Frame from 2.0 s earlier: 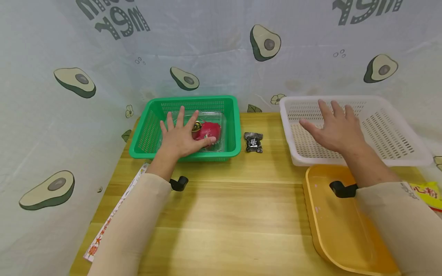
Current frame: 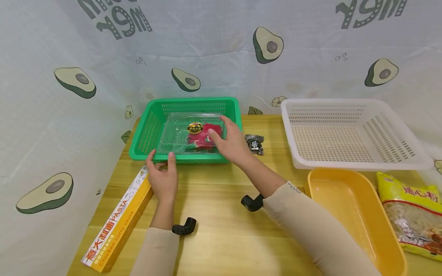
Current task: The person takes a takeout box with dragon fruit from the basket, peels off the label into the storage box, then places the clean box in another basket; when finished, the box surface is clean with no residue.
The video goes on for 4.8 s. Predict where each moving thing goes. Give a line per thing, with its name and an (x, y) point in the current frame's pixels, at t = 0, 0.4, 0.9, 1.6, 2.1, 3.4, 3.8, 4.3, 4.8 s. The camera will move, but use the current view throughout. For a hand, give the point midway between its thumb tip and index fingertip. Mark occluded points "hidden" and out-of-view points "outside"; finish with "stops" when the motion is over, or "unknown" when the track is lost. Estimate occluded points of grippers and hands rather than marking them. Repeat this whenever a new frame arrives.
clear plastic box with dragon fruit: (193, 133) (193, 134) (193, 133) (193, 133) (192, 133) (194, 120) (200, 116) (212, 119) (224, 134)
black and gold label sticker: (195, 128) (195, 128) (195, 128) (195, 128) (194, 128) (190, 116) (198, 112) (215, 115) (229, 130)
right hand: (222, 122) (220, 119) (220, 119) (219, 122) (217, 123) (219, 107) (231, 105) (253, 116) (269, 131)

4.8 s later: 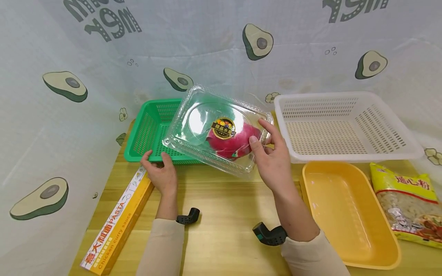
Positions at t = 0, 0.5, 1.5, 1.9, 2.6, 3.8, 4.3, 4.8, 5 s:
clear plastic box with dragon fruit: (218, 133) (228, 151) (246, 198) (245, 200) (248, 199) stops
black and gold label sticker: (223, 128) (232, 150) (248, 198) (248, 196) (251, 194) stops
left hand: (164, 152) (164, 152) (164, 152) (164, 151) (165, 152) (164, 151) (166, 150) (183, 152) (200, 159)
right hand: (263, 128) (273, 146) (287, 187) (285, 186) (286, 183) (289, 178) (302, 169) (294, 157) (283, 159)

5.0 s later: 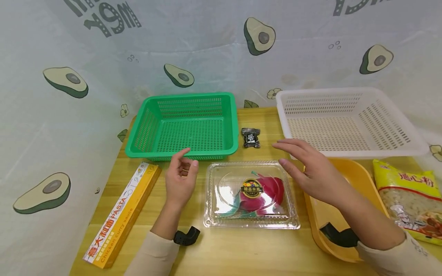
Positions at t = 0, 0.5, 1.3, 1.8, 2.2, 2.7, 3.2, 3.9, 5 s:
left hand: (201, 156) (224, 172) (230, 176) stops
right hand: (284, 156) (261, 175) (251, 184) (254, 185) (255, 184) (256, 183) stops

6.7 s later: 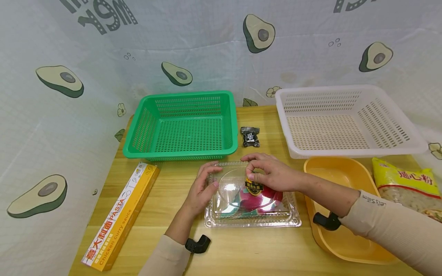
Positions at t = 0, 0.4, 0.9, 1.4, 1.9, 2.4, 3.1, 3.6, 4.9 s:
black and gold label sticker: (253, 185) (254, 185) (254, 184) (251, 178) (261, 168) (298, 168) (327, 180) (334, 188) (318, 194)

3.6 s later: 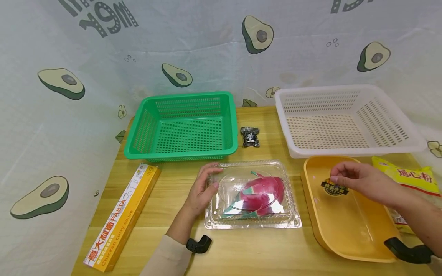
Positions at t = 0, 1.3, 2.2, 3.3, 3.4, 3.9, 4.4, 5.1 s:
clear plastic box with dragon fruit: (252, 194) (252, 194) (252, 195) (250, 196) (248, 197) (248, 176) (270, 126) (298, 110)
black and gold label sticker: (334, 187) (319, 193) stops
left hand: (228, 179) (227, 179) (228, 178) (224, 170) (224, 168) (216, 145) (235, 94) (291, 68)
right hand: (343, 180) (376, 144) (361, 151) stops

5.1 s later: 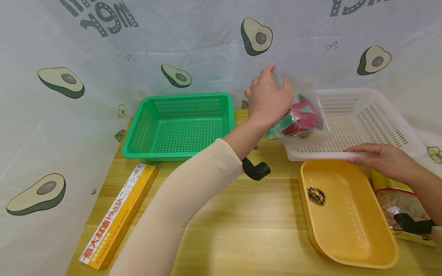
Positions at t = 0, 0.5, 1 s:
clear plastic box with dragon fruit: (297, 112) (307, 123) (324, 130)
left hand: (290, 70) (316, 84) (315, 110)

